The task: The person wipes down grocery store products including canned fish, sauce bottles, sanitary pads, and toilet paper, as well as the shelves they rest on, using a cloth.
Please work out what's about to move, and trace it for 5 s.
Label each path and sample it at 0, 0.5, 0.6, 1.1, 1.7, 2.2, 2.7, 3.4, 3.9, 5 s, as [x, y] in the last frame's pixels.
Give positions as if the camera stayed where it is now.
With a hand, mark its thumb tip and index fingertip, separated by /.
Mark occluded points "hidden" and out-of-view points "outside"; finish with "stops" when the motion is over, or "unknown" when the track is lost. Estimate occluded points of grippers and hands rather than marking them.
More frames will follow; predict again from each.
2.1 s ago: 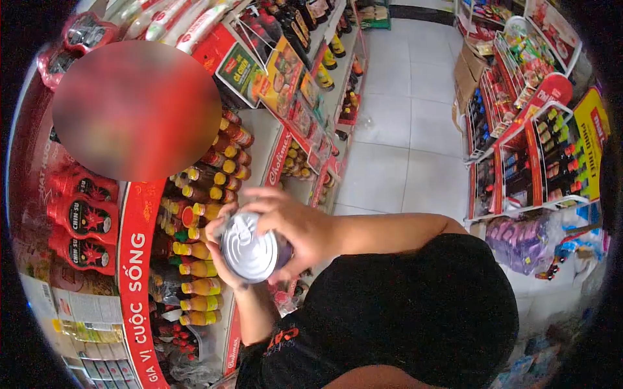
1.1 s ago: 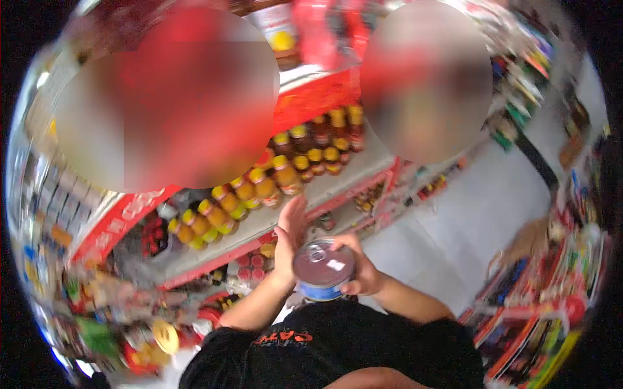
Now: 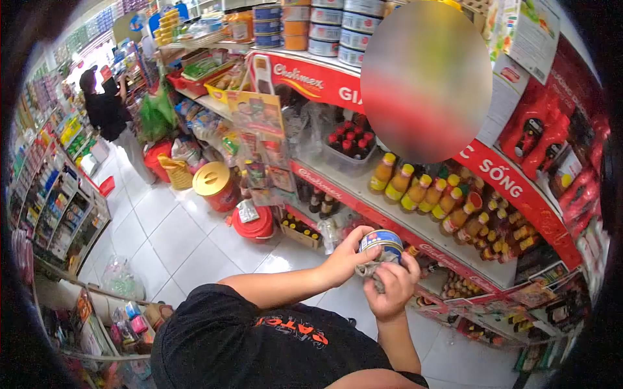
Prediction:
blue-label fish can: [382, 246] [395, 231] [403, 228] [406, 219] [259, 102] outside outside outside stops
gray cleaning cloth: [375, 269] [392, 254] [403, 248] [418, 255] [509, 209] [506, 192] [503, 195] [509, 216] [506, 212] [509, 243]
orange pate can: hidden [407, 14] [407, 14] [407, 14] [407, 14] [407, 14] [407, 14] [407, 14] [409, 16] [448, 222]
left hand: [378, 247]/[378, 236] [382, 226]/[389, 221] [391, 225]/[397, 220] [393, 210]/[396, 206] [264, 101]/[251, 95] outside outside [373, 10]/outside [404, 17]/[404, 4] [443, 231]/[439, 212]
right hand: [368, 279]/[378, 271] [387, 259]/[392, 255] [398, 258]/[404, 255] [419, 259]/[426, 255] [531, 210]/[531, 204] [532, 183]/[534, 181] [531, 184]/[534, 183] [538, 208]/[542, 202] [536, 206]/[539, 197] [518, 223]/[512, 213]

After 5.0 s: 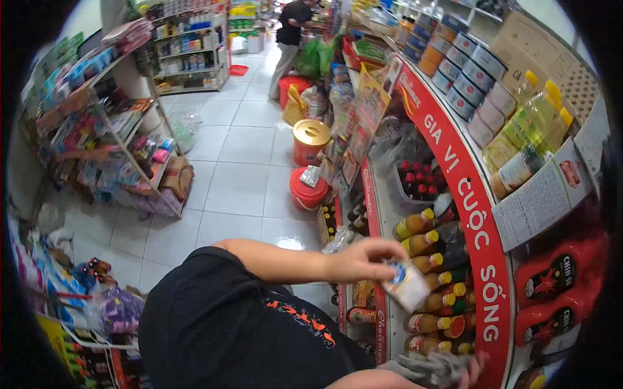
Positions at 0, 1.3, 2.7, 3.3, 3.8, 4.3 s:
gray cleaning cloth: [428, 370] [150, 381] [158, 335] [135, 375] [138, 357] [155, 386]
orange pate can: [406, 285] [125, 377] [172, 380] [135, 368] [137, 385] [134, 365]
left hand: [390, 277]/[405, 262] [136, 387]/[118, 375] [164, 384]/[156, 363] [123, 364]/[119, 353] [123, 379]/[122, 370] [119, 361]/[116, 351]
right hand: [458, 361]/[465, 346] [129, 357]/[120, 356] [143, 320]/[154, 317] [142, 383]/[131, 370] [144, 362]/[141, 357] [142, 367]/[138, 366]

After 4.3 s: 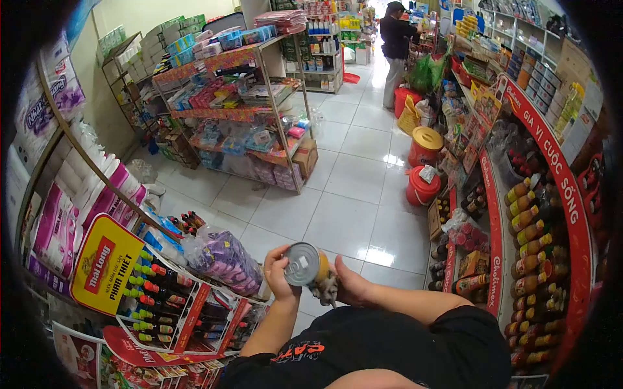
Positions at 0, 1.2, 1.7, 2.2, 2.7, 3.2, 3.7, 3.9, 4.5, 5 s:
gray cleaning cloth: [326, 289] hidden [300, 279] [301, 262] [304, 268] [332, 294] [386, 225] [425, 194] [500, 194] [565, 207]
orange pate can: [306, 265] [322, 281] [324, 266] [321, 281] [321, 298] [352, 269] [381, 261] [416, 224] [476, 190] [509, 123]
left hand: [283, 261]/[287, 248] [293, 262]/[319, 258] [290, 259]/[288, 263] [286, 253]/[288, 255] [285, 256]/[292, 259] [321, 259]/[326, 262] [354, 229]/[377, 224] [416, 236]/[407, 202] [476, 186]/[472, 179] [507, 122]/[505, 113]
right hand: [334, 256]/[308, 267] [327, 308]/[325, 275] [325, 292]/[333, 259] [325, 307]/[327, 272] [334, 323]/[326, 290] [354, 298]/[358, 266] [392, 285]/[386, 253] [419, 245]/[419, 215] [504, 202]/[508, 190] [551, 221]/[555, 215]

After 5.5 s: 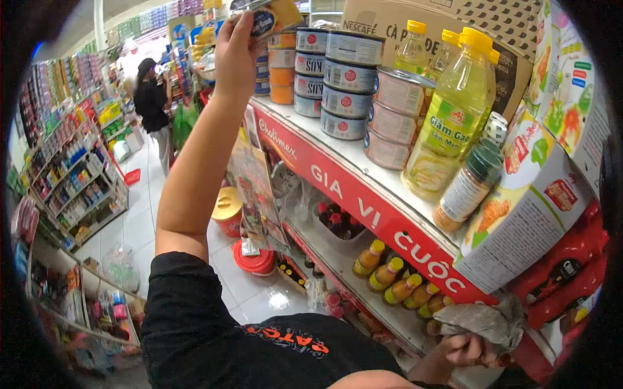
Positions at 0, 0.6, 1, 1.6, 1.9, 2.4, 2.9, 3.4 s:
orange pate can: [270, 16] [281, 10] [303, 12] [335, 17] [329, 20] [321, 20] stops
dark blue fish can: [286, 23] [286, 23] [286, 23] [286, 24] [287, 24] [288, 25] [276, 25] [267, 25]
left hand: [243, 16]/[255, 15] outside outside [324, 7]/[315, 6] [321, 8]/[311, 10] [285, 0]/outside [263, 5]/[260, 3] [262, 16]/[256, 14]
right hand: [467, 336]/[479, 329] [469, 331]/[490, 325] [479, 335]/[498, 328] [473, 327]/[493, 333] [486, 341]/[502, 334] stops

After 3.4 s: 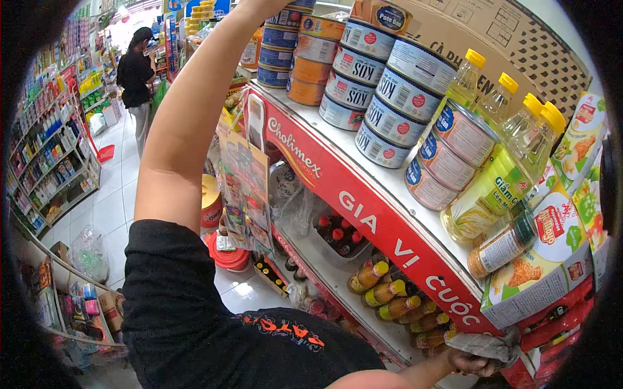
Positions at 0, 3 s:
gray cleaning cloth: [483, 346] outside
yellow rice vinegar bottle: [500, 180] [363, 386]
left hand: outside outside/[415, 360]
right hand: [481, 361]/[494, 350] outside

